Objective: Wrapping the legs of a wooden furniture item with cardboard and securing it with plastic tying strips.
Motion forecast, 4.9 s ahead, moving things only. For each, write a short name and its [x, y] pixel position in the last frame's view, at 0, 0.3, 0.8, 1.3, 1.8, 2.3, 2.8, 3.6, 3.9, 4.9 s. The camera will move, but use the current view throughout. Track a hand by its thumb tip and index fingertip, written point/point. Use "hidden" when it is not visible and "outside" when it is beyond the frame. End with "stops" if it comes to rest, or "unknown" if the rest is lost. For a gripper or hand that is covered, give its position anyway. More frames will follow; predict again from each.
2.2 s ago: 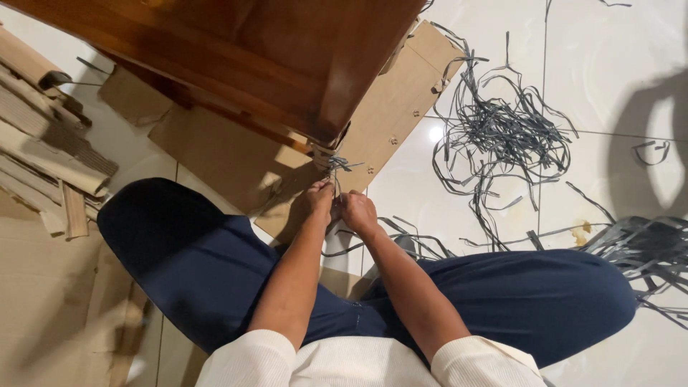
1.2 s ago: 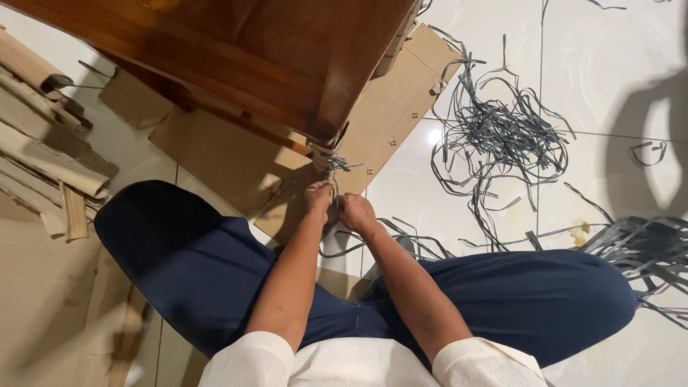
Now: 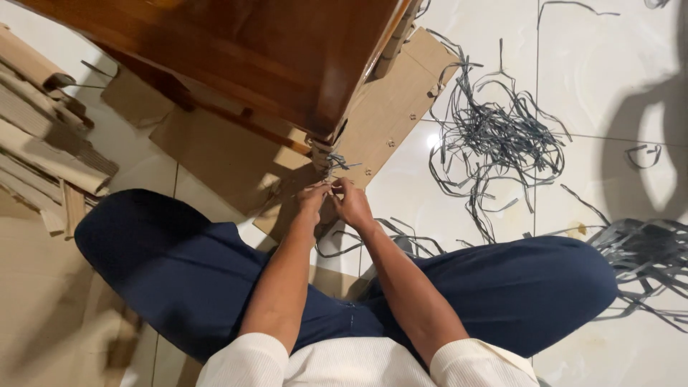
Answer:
left hand: [329, 185]/[330, 182] [328, 188]/[331, 184] [325, 190]/[324, 190] [315, 185]/[321, 187] [318, 183]/[325, 183] [325, 191]/[325, 189] [320, 189]/[315, 193] [318, 193]/[315, 194] [317, 191]/[316, 191] [318, 180]/[312, 193]
right hand: [331, 194]/[334, 184] [334, 190]/[333, 182] [331, 192]/[327, 187] [328, 189]/[327, 185] [333, 182]/[335, 180] [333, 191]/[331, 186] [345, 183]/[347, 178] [346, 177]/[350, 173] [342, 182]/[343, 177] [334, 183]/[334, 178]

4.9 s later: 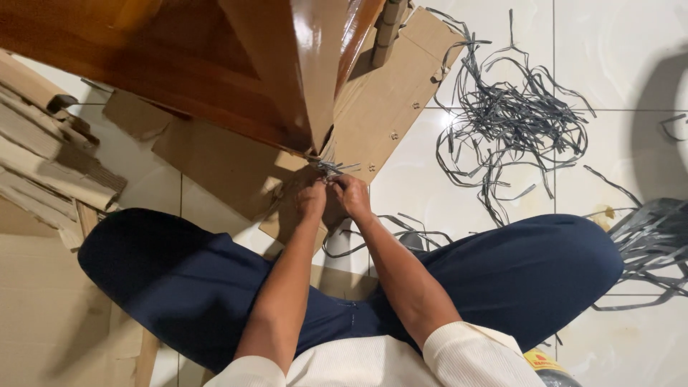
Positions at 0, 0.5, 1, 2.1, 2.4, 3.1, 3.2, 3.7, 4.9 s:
left hand: [320, 179]/[316, 192] [327, 180]/[323, 190] [326, 181]/[323, 180] [320, 181]/[320, 181] [318, 178]/[316, 177] [322, 181]/[321, 183] stops

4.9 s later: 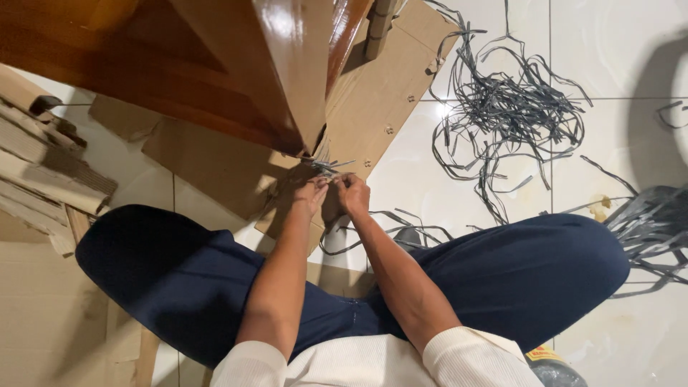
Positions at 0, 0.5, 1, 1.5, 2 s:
left hand: [317, 178]/[322, 176] [328, 181]/[327, 181] [329, 173]/[330, 175] [329, 174]/[322, 174] [259, 136]/[253, 130]
right hand: [337, 179]/[339, 178] [339, 182]/[342, 185] [334, 184]/[339, 187] [335, 192]/[339, 190] [386, 120]/[380, 125]

